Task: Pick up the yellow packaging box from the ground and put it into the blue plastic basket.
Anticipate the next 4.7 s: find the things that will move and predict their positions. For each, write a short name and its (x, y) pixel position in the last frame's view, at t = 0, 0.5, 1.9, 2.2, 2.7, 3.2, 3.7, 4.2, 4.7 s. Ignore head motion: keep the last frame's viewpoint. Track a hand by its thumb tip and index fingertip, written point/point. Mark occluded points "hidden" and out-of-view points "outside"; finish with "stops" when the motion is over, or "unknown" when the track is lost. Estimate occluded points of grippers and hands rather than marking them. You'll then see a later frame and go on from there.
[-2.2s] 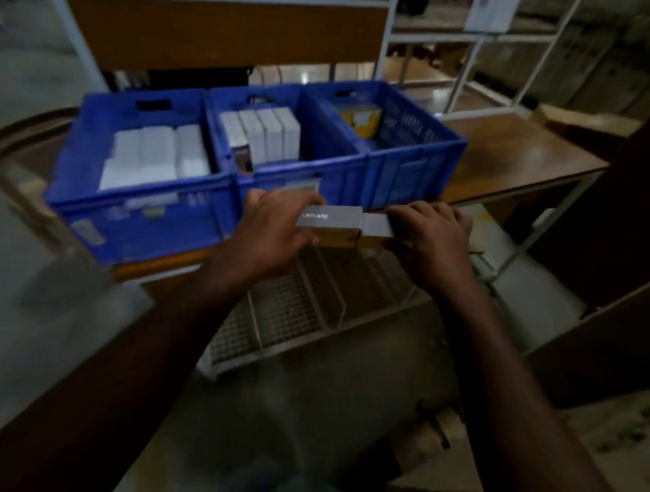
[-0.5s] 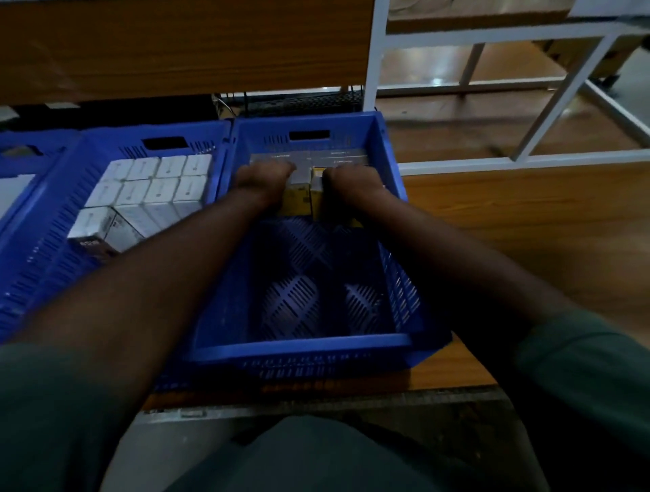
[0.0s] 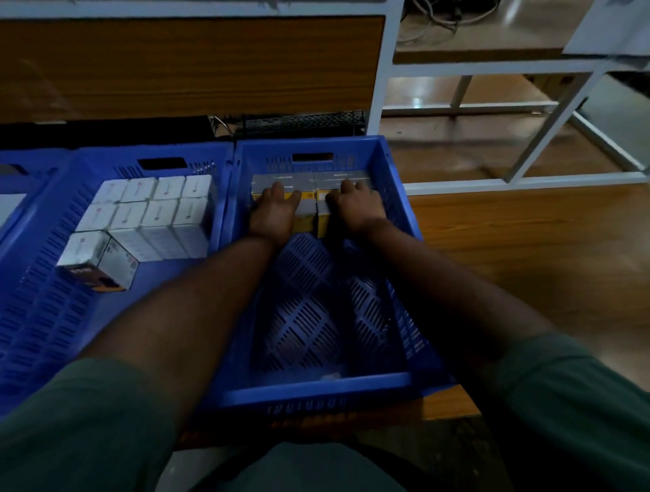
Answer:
left hand: (284, 219)/(296, 190) (292, 216)/(295, 184) (297, 212)/(291, 176) (261, 202)/(258, 183) outside outside unknown
right hand: (338, 208)/(335, 201) (333, 224)/(329, 193) (327, 217)/(324, 174) (284, 208)/(277, 183) outside unknown

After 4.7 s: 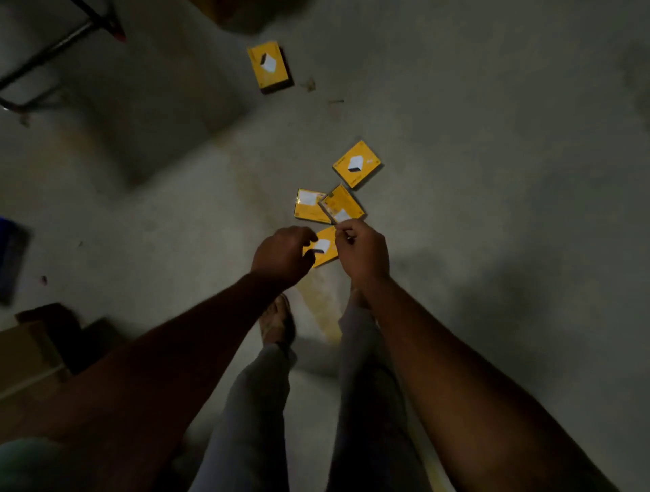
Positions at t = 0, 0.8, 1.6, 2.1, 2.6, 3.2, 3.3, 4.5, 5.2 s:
yellow charger box: (311, 206) (311, 214) (412, 211) outside hidden hidden hidden outside outside
yellow charger box: (342, 206) (341, 209) (520, 281) hidden hidden hidden hidden hidden hidden
left hand: (311, 254)/(314, 241) (322, 223)/(313, 195) (429, 218)/(395, 193) outside unknown
right hand: (339, 233)/(337, 232) (332, 221)/(358, 207) (508, 293)/(538, 301) outside unknown

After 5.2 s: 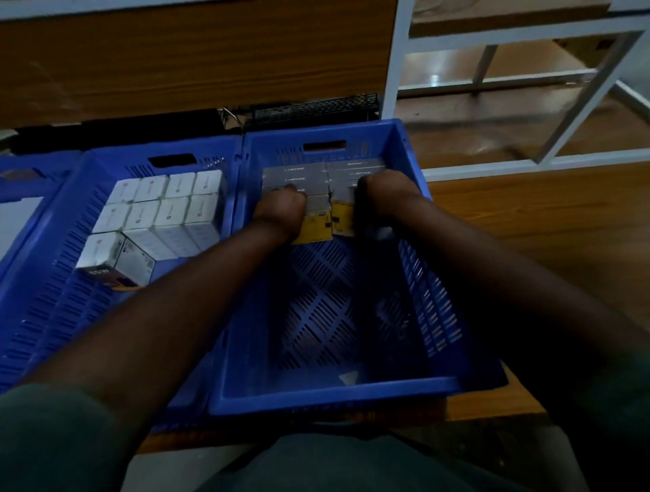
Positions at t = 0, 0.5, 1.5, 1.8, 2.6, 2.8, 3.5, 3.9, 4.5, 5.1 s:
left hand: (291, 218)/(294, 202) (292, 216)/(301, 200) (302, 233)/(304, 174) (303, 217)/(305, 171) (178, 268)/(163, 230) (13, 404)/outside outside unknown
right hand: (364, 209)/(368, 200) (361, 195)/(357, 182) (353, 210)/(345, 166) (351, 216)/(346, 166) (219, 251)/(201, 234) (6, 390)/outside unknown

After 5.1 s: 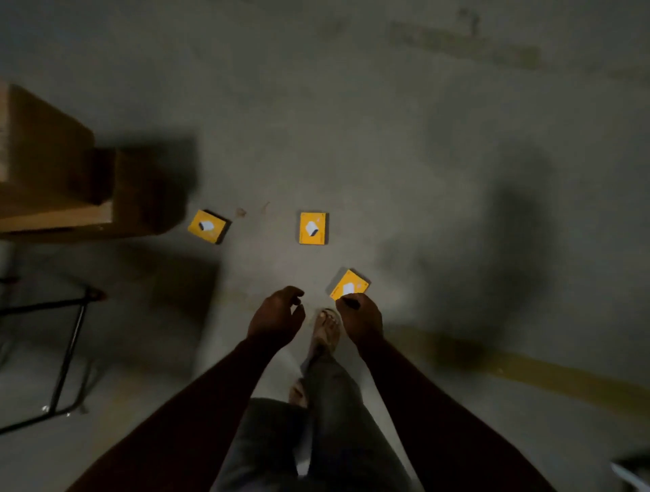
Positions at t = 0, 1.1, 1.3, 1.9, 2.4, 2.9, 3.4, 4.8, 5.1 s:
yellow charger box: (313, 228) (313, 224) (311, 226) (314, 219) (321, 232) (336, 244) (541, 447) hidden hidden
yellow charger box: (349, 287) (342, 255) (341, 246) (333, 236) (341, 251) (384, 275) outside hidden hidden
left hand: (301, 307)/(302, 295) (322, 230)/(295, 220) (319, 230)/(295, 228) (317, 221)/(301, 226) (325, 237)/(321, 234) (337, 250)/(336, 249) (561, 484)/(519, 405) unknown
right hand: (339, 300)/(339, 306) (327, 252)/(355, 256) (327, 239)/(351, 246) (331, 229)/(335, 233) (343, 245)/(344, 244) (391, 269)/(398, 273) outside unknown

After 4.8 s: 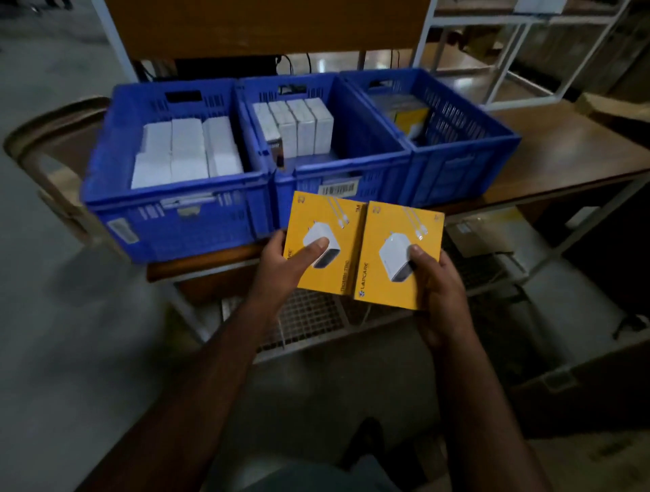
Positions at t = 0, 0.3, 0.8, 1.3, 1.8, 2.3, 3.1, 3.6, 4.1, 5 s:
yellow charger box: (324, 243) (402, 152) (423, 69) (410, 98) (389, 119) (387, 122) (387, 133) (387, 133) hidden hidden
yellow charger box: (399, 256) (471, 156) (479, 66) (448, 82) (430, 95) (415, 114) (404, 128) (404, 128) (404, 128) hidden
left hand: (324, 240)/(313, 226) (406, 146)/(389, 139) (425, 67)/(410, 62) (402, 95)/(403, 84) (388, 121)/(380, 108) (388, 126)/(375, 109) (379, 138)/(380, 104) (378, 140)/(378, 105) (395, 122)/(381, 105) (254, 488)/(226, 489)
right hand: (413, 253)/(411, 245) (480, 152)/(473, 151) (480, 64)/(480, 64) (444, 88)/(444, 77) (431, 97)/(427, 91) (417, 110)/(411, 103) (405, 132)/(398, 105) (404, 132)/(395, 101) (403, 124)/(396, 101) (280, 428)/(265, 447)

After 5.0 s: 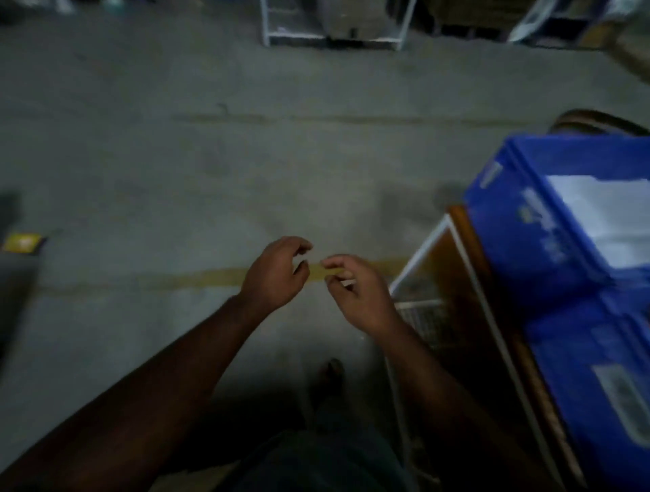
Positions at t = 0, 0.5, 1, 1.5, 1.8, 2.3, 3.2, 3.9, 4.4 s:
yellow charger box: (23, 243) (23, 243) (23, 243) (23, 243) (23, 243) (23, 243) outside outside (14, 156)
left hand: (303, 265)/(308, 249) (144, 223)/(141, 212) (46, 184)/(37, 181) outside outside outside outside outside (38, 151)/(38, 155)
right hand: (334, 281)/(324, 267) (175, 190)/(166, 188) (54, 157)/(49, 160) outside outside outside outside outside outside

